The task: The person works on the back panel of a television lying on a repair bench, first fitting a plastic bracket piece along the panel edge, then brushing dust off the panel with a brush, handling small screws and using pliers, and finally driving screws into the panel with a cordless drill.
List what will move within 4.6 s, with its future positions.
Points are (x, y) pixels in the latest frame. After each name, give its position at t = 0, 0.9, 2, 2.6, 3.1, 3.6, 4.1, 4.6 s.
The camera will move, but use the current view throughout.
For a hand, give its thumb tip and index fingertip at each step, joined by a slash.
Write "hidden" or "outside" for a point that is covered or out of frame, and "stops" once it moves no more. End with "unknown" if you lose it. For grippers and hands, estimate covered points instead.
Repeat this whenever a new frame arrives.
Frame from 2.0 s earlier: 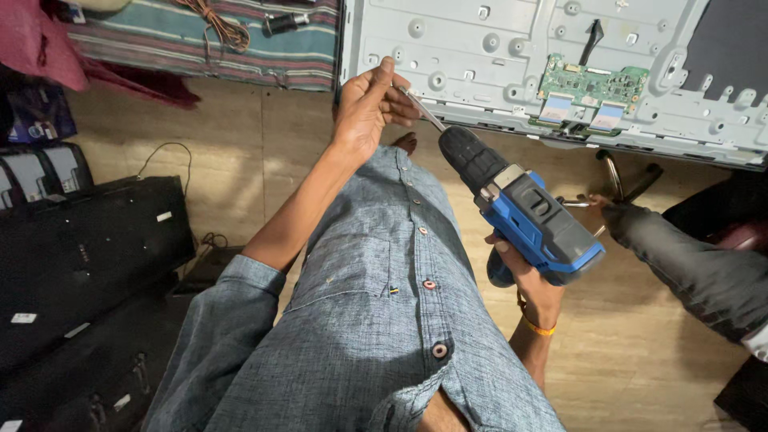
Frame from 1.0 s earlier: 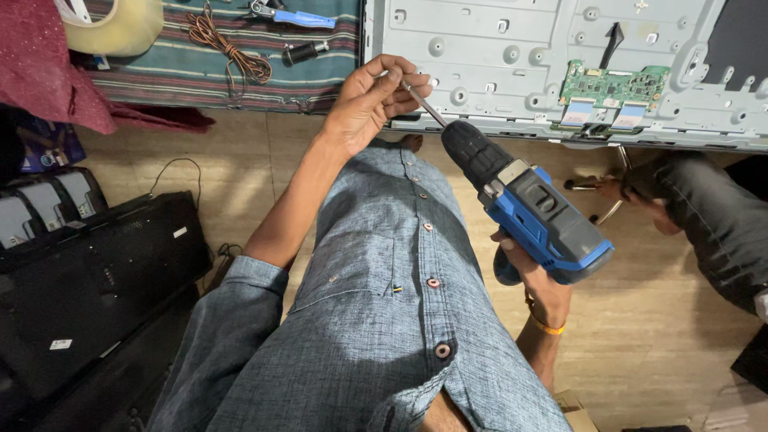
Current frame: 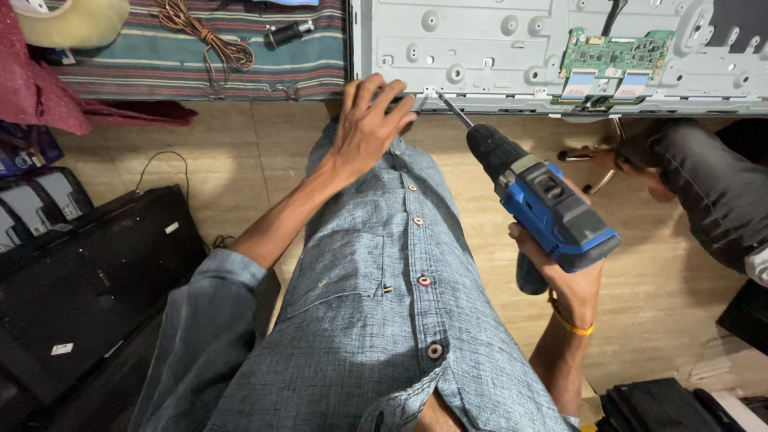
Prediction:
blue and black cordless drill: (542, 202) (532, 164) (520, 139) (478, 163) (472, 166) (506, 190) (530, 228) (528, 233)
small metal screw: (439, 95) (424, 84) (413, 85) hidden hidden hidden hidden hidden
small metal screw: hidden hidden hidden hidden hidden hidden (433, 61) (465, 69)
left hand: (412, 116)/(409, 97) (426, 103)/(418, 87) (421, 91)/(413, 80) (280, 32)/(274, 8) (267, 17)/(265, 10) (337, 15)/(345, 20) (420, 53)/(432, 51) (455, 60)/(463, 67)
right hand: (512, 235)/(550, 186) (514, 200)/(541, 119) (540, 181)/(529, 89) (462, 204)/(496, 138) (451, 203)/(486, 144) (471, 221)/(525, 173) (503, 247)/(566, 211) (493, 251)/(553, 225)

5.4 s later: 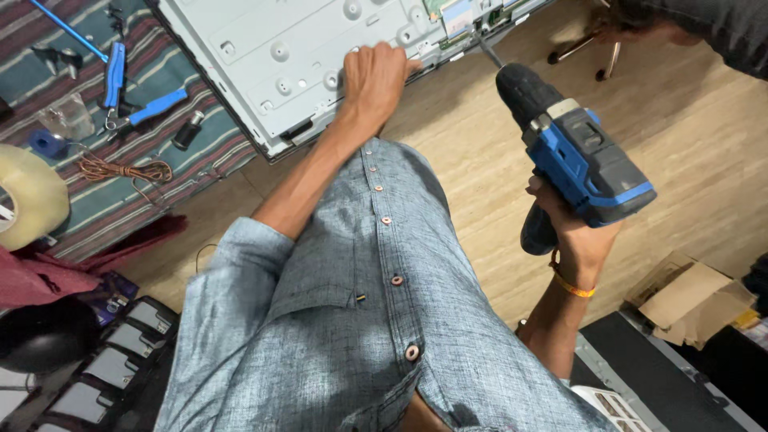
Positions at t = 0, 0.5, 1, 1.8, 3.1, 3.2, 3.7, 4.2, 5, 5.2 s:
blue and black cordless drill: (571, 152) (556, 117) (553, 40) (565, 125) (549, 156) (550, 157) (550, 159) (560, 152) (541, 126) (544, 117)
small metal screw: (478, 37) (442, 47) (428, 39) (418, 33) (416, 30) (416, 30) (415, 34) (412, 38) (434, 42) (435, 40)
left hand: (419, 66)/(394, 69) (416, 61)/(390, 68) (424, 61)/(408, 61) (406, 26)/(423, 38) (401, 23)/(416, 22) (398, 21)/(415, 23) (407, 28)/(427, 29) (407, 30)/(427, 32) (422, 62)/(407, 55) (424, 62)/(413, 58)
right hand: (535, 186)/(560, 161) (534, 159)/(563, 102) (553, 105)/(563, 21) (535, 176)/(577, 102) (513, 197)/(566, 139) (513, 196)/(565, 140) (516, 199)/(566, 141) (523, 190)/(545, 158) (515, 167)/(541, 125) (518, 159)/(544, 112)

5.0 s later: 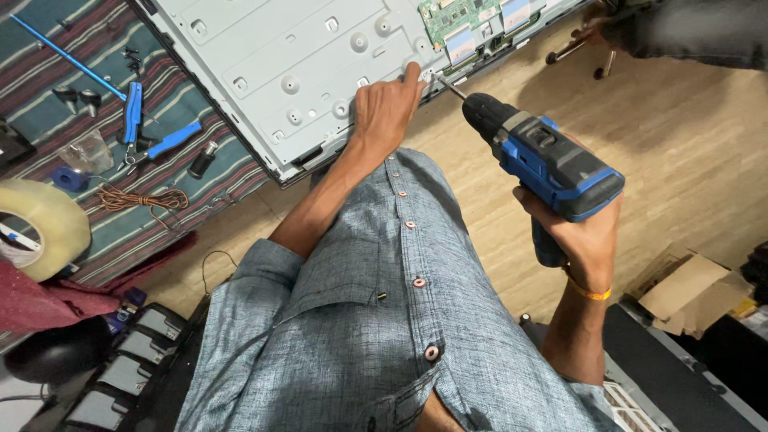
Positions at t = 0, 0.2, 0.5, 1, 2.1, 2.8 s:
blue and black cordless drill: (540, 156) (542, 148) (543, 121) (539, 73) (641, 158) (657, 131)
small metal screw: (437, 77) (438, 76) (434, 70) (418, 67) hidden hidden
small metal screw: hidden hidden hidden hidden (502, 51) (520, 55)
left hand: (424, 85)/(409, 79) (425, 86)/(415, 82) (429, 84)/(419, 82) (429, 84)/(423, 76) (496, 33)/(513, 32) (522, 36)/(531, 45)
right hand: (516, 194)/(540, 154) (519, 187)/(543, 143) (526, 166)/(548, 93) (530, 119)/(542, 45) (611, 189)/(646, 139) (633, 165)/(670, 110)

